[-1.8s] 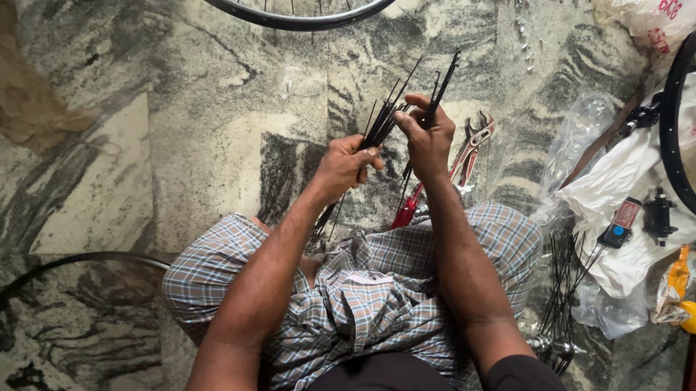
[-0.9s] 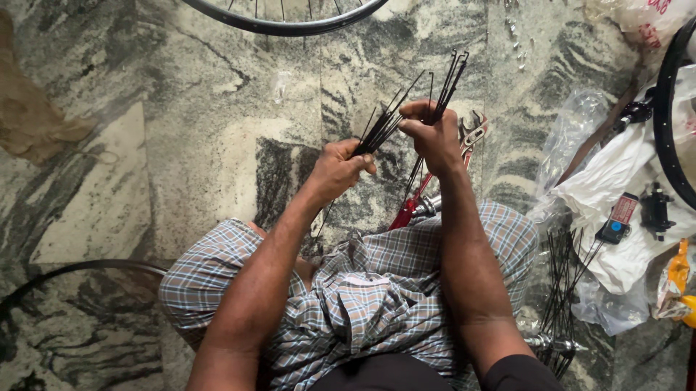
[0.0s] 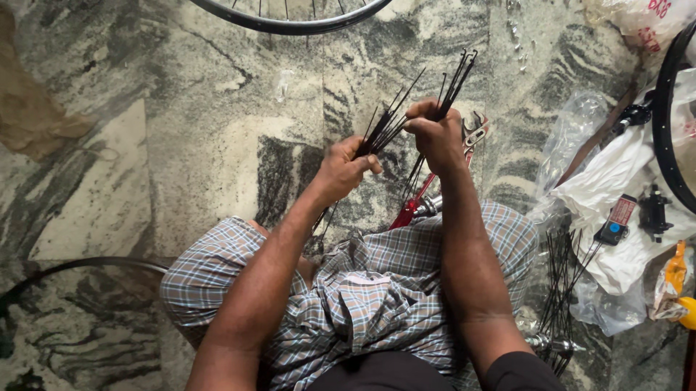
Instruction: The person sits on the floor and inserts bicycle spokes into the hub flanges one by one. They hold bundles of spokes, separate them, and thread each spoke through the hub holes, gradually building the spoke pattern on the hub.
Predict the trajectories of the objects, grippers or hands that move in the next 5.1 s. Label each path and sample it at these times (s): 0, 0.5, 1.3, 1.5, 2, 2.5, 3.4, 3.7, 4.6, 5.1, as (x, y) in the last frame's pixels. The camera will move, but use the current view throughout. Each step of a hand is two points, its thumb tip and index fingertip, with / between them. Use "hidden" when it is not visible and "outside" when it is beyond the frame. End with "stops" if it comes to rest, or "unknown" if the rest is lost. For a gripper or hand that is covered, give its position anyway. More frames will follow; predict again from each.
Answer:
bundle of black spokes: (438, 118) (435, 119) (432, 119) (431, 119) (432, 120) (486, 119) (431, 122) (424, 123) (420, 121) (470, 124)
right hand: (409, 123)/(410, 116) (414, 110)/(407, 106) (408, 115)/(406, 101) (410, 116)/(403, 105) (407, 112)/(404, 110) (502, 81)/(498, 88) (407, 115)/(409, 100) (399, 111)/(404, 98) (392, 114)/(401, 115) (487, 92)/(477, 93)

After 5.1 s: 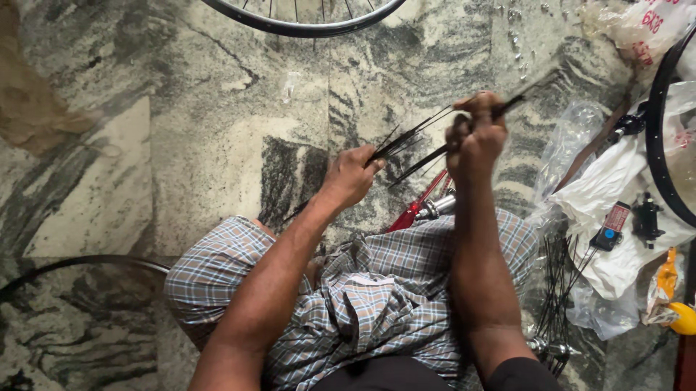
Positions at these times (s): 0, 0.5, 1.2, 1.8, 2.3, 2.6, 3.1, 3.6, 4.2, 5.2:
large bundle of black spokes: (368, 163) (364, 155) (369, 159) (368, 158) (366, 161) (365, 156) (358, 161) (361, 173) (342, 153) (396, 147)
bundle of black spokes: (471, 130) (494, 127) (440, 123) (431, 126) (436, 125) (487, 126) (491, 137) (415, 174) hidden hidden
left hand: (384, 160)/(376, 164) (376, 152)/(377, 157) (375, 147)/(378, 165) (374, 148)/(372, 167) (378, 151)/(374, 168) (372, 142)/(376, 155) (351, 124)/(374, 145) (361, 122)/(383, 148) (348, 100)/(347, 117) (431, 152)/(423, 150)
right hand: (487, 101)/(478, 101) (530, 91)/(510, 98) (413, 114)/(413, 109) (403, 122)/(403, 113) (411, 119)/(411, 122) (507, 90)/(493, 101) (496, 113)/(497, 111) (398, 153)/(395, 159) (349, 184)/(336, 171) (378, 147)/(378, 133)

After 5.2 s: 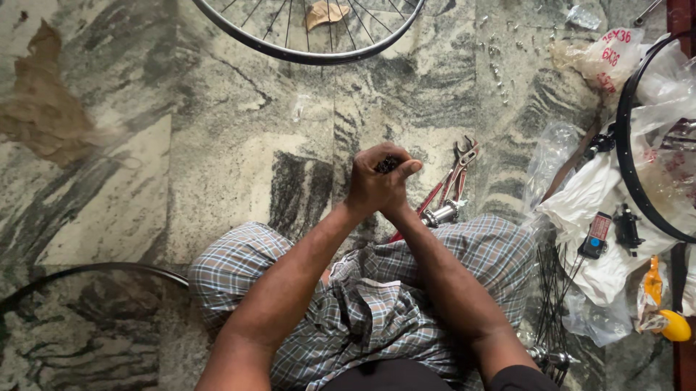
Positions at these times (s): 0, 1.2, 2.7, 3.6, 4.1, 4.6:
large bundle of black spokes: (387, 166) (534, 193) (412, 168) (397, 150) (391, 173) (391, 173)
silver bicycle hub: (444, 214) (445, 216) (363, 148) (345, 148) (344, 150) (366, 159)
small bunch of black spokes: hidden hidden hidden hidden (433, 139) (466, 150)
left hand: (418, 164)/(411, 163) (433, 212)/(445, 201) (379, 154)/(369, 149) (357, 147)/(346, 134) (352, 139)/(342, 132) (389, 140)/(378, 131)
right hand: (371, 170)/(370, 159) (516, 153)/(505, 158) (403, 156)/(410, 153) (396, 139)/(403, 146) (429, 129)/(424, 134) (454, 150)/(449, 147)

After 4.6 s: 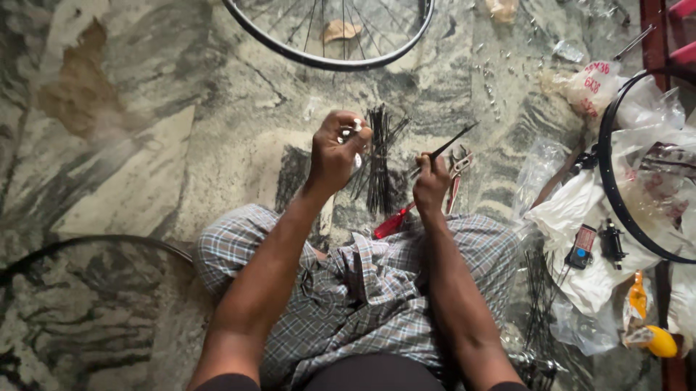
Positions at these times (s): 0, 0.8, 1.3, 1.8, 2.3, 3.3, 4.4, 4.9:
small bunch of black spokes: (437, 153) (462, 167) (443, 165) (401, 153) (450, 161) (458, 155) (457, 153) (414, 149)
right hand: (426, 153)/(422, 151) (429, 157)/(416, 148) (407, 155)/(401, 148) (389, 156)/(394, 157) (412, 147)/(402, 138) (420, 144)/(410, 136) (419, 140)/(408, 135) (386, 150)/(387, 150)

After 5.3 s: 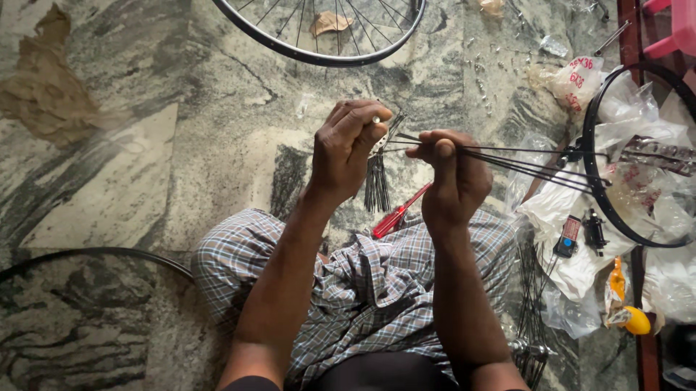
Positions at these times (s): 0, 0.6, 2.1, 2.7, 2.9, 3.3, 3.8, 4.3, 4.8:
small bunch of black spokes: (487, 156) (479, 159) (462, 145) (478, 150) (424, 157) (495, 135) hidden hidden hidden
right hand: (445, 144)/(431, 135) (433, 143)/(420, 138) (431, 141)/(419, 140) (429, 140)/(416, 139) (403, 145)/(402, 145) (440, 139)/(432, 126) (403, 142)/(411, 123) (376, 151)/(392, 160) (383, 143)/(387, 151)

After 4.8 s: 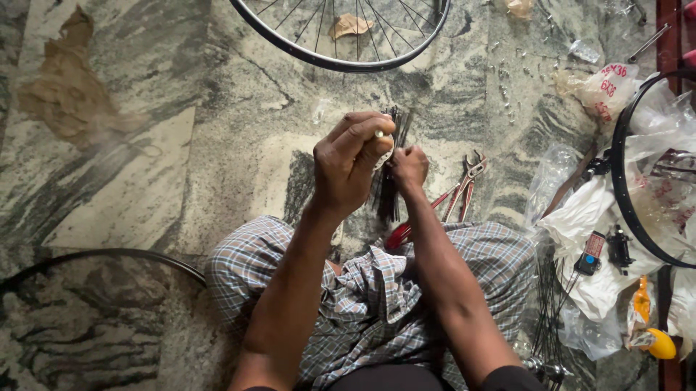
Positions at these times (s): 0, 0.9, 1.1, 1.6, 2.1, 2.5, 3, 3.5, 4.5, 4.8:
large bundle of black spokes: (391, 165) (387, 185) stops
silver bicycle hub: (377, 147) (385, 153) (388, 154) (388, 154) (386, 154) (386, 154) (388, 158) stops
small bunch of black spokes: hidden (455, 166) (481, 161) (503, 183) (499, 177) (479, 162) (545, 166) (471, 146) (546, 107) (541, 94)
left hand: (388, 138)/(388, 123) (400, 145)/(395, 131) (402, 143)/(397, 131) (402, 144)/(398, 131) (401, 145)/(396, 130) (403, 146)/(397, 132) (408, 151)/(402, 138) (409, 151)/(407, 140) stops
right hand: (398, 146)/(402, 155) (439, 168)/(437, 172) (452, 163)/(453, 153) (472, 176)/(454, 161) (461, 167)/(446, 156) (477, 153)/(461, 153) (497, 156)/(476, 148) (454, 129)/(445, 135) (529, 109)/(497, 105) (516, 94)/(487, 96)

